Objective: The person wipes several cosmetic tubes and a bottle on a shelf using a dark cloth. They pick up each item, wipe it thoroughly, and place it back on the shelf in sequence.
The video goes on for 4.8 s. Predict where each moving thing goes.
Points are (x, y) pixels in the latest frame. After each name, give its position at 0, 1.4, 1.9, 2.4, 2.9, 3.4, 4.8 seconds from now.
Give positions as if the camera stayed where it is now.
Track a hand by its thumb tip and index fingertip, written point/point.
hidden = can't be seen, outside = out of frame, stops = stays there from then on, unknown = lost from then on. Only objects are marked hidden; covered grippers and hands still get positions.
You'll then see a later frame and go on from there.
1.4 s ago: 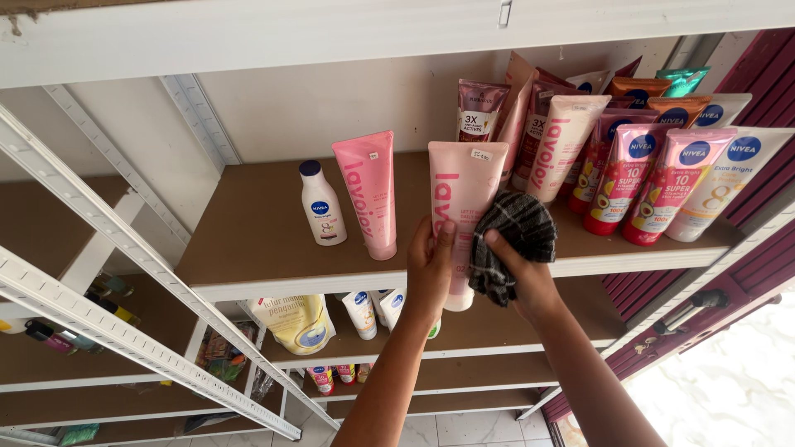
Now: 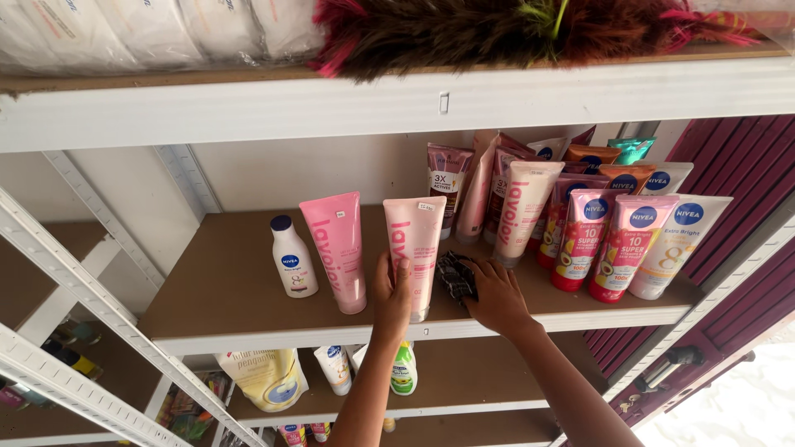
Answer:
pale pink Lavojoy tube: (414, 252) (165, 271) (144, 248) (141, 242) (154, 238) (159, 230) (185, 202)
dark plaid cloth: (457, 276) (438, 280) stops
white Nivea bottle with blue cap: (292, 258) (292, 258) (241, 240) (170, 223) (126, 186) (4, 225) (4, 225)
bright pink Lavojoy tube: (339, 252) (339, 252) (339, 252) (339, 252) (339, 252) (339, 252) (311, 255)
left hand: (406, 261)/(410, 256) (192, 296)/(179, 282) (161, 273)/(154, 259) (156, 265)/(141, 242) (164, 264)/(155, 243) (182, 265)/(157, 248) (208, 242)/(182, 219)
right hand: (463, 301)/(465, 258) (232, 296)/(280, 240) (235, 256)/(258, 230) (191, 235)/(215, 215) (184, 225)/(212, 197) (198, 262)/(213, 224) (303, 302)/(325, 271)

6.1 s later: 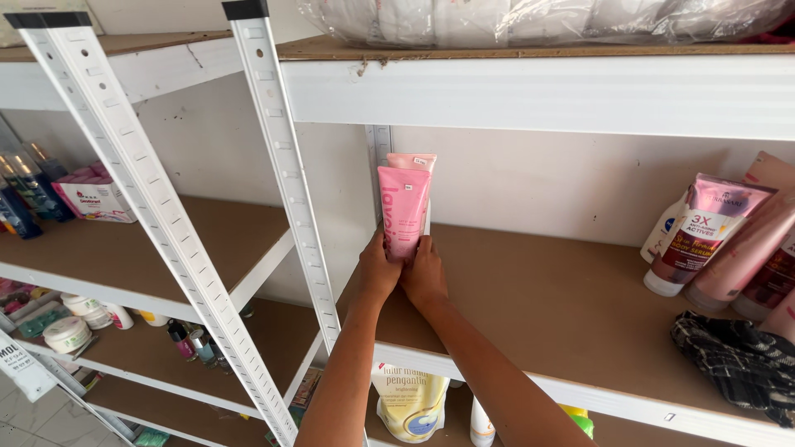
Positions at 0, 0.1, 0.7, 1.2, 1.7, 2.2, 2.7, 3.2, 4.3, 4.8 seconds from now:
dark plaid cloth: (739, 360) (739, 360) (739, 360) (739, 360) (739, 360) (739, 360) (749, 364) outside outside outside
bright pink Lavojoy tube: (402, 214) (404, 212) (518, 222) stops
cream Lavojoy tube: (783, 317) (783, 317) (783, 317) (783, 317) outside outside outside outside outside outside
left hand: (402, 255)/(390, 226) (404, 255)/(392, 230) (485, 248)/(474, 229) (738, 290)/(723, 267) outside/(784, 302) outside (734, 264)/(710, 257) (662, 289)/(658, 287) (740, 318)/(731, 310) (762, 344)/(758, 321)
right hand: (402, 262)/(418, 247) (403, 262)/(420, 247) (478, 266)/(495, 236) (793, 297)/outside (780, 356)/outside outside (794, 379)/(793, 343) outside outside outside

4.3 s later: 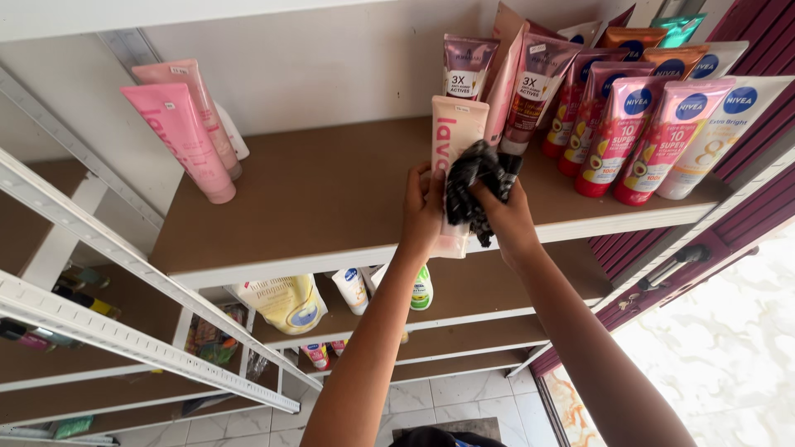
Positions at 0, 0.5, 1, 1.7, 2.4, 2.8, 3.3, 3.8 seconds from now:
dark plaid cloth: (476, 186) (498, 181) (520, 175) (497, 205) (490, 202) (519, 157) (459, 218) (455, 240)
cream Lavojoy tube: (452, 171) (466, 185) (476, 198) (479, 183) (458, 181) (463, 208) (442, 178) (428, 177)
left hand: (438, 172)/(441, 167) (447, 190)/(453, 170) (460, 197)/(470, 182) (455, 195)/(457, 171) (457, 191)/(467, 186) (451, 208)/(462, 223) (440, 206)/(436, 189) (425, 197)/(429, 192)
right hand: (474, 183)/(479, 169) (499, 170)/(489, 167) (525, 151)/(517, 159) (485, 195)/(487, 182) (483, 208)/(487, 171) (513, 141)/(524, 125) (451, 237)/(459, 202) (456, 251)/(462, 210)

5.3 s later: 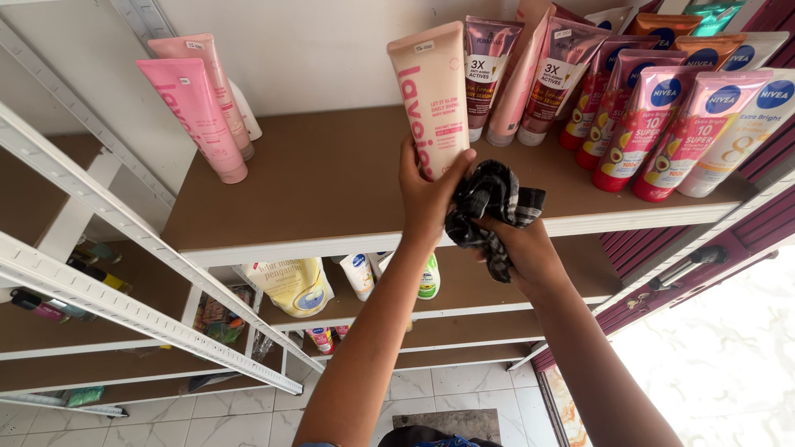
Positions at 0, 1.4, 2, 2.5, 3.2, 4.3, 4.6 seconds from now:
dark plaid cloth: (493, 211) (539, 117) (535, 120) (525, 106) (522, 123) (526, 106) (521, 122)
cream Lavojoy tube: (436, 112) (485, 183) (480, 184) (486, 176) (487, 185) (479, 173) (482, 179)
left hand: (470, 155)/(439, 131) (499, 208)/(470, 148) (483, 218)/(467, 152) (479, 217)/(463, 149) (483, 222)/(470, 152) (474, 217)/(466, 146) (474, 221)/(466, 149)
right hand: (478, 218)/(478, 209) (520, 111)/(532, 93) (519, 137)/(519, 110) (510, 122)/(507, 94) (507, 134)/(504, 108) (520, 90)/(532, 76) (506, 118)/(510, 96)

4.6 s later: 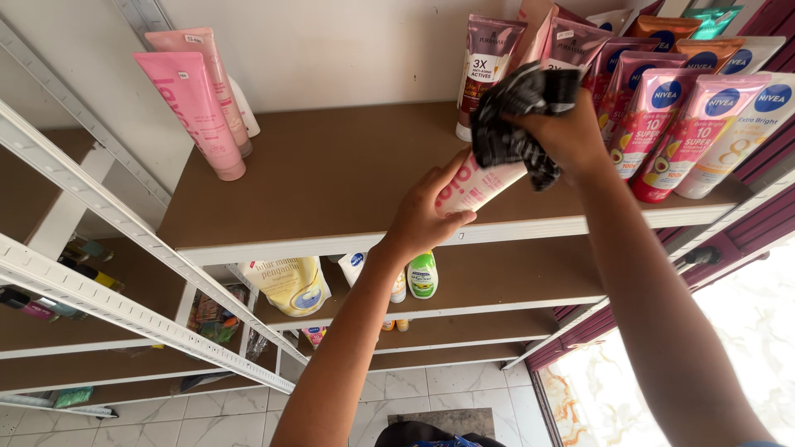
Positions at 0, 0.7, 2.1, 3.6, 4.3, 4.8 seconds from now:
dark plaid cloth: (522, 120) (538, 136) (364, 172) (595, 158) (550, 165) (532, 146)
cream Lavojoy tube: (481, 178) (467, 155) (299, 156) (291, 168) stops
pale pink Lavojoy tube: (537, 41) (537, 41) (537, 41) (548, 69) (539, 111) (498, 169)
left hand: (474, 220)/(467, 148) (478, 199)/(447, 130) (316, 183)/(248, 157) (534, 112)/(517, 97) (510, 144)/(510, 123) (483, 164)/(495, 149)
right hand: (506, 117)/(511, 94) (533, 129)/(534, 114) (360, 177)/(368, 164) (591, 160)/(600, 147) (541, 169)/(544, 151) (522, 141)/(528, 129)

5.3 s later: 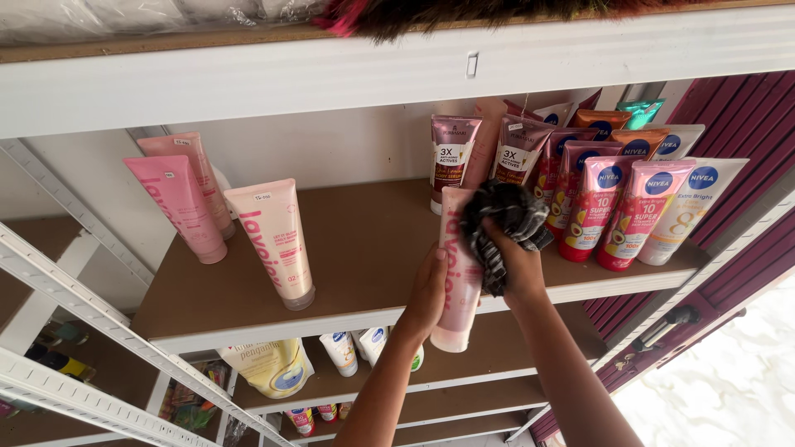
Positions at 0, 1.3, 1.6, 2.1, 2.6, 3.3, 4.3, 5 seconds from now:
dark plaid cloth: (503, 227) (503, 229) (498, 218) (492, 220) (478, 222) (549, 216) (465, 243) (460, 226)
right hand: (488, 223)/(491, 208) (499, 236)/(493, 206) (481, 211)/(483, 194) (476, 211)/(484, 193) (454, 231)/(496, 184) (542, 202)/(551, 189) (474, 254)/(474, 222) (468, 235)/(471, 204)

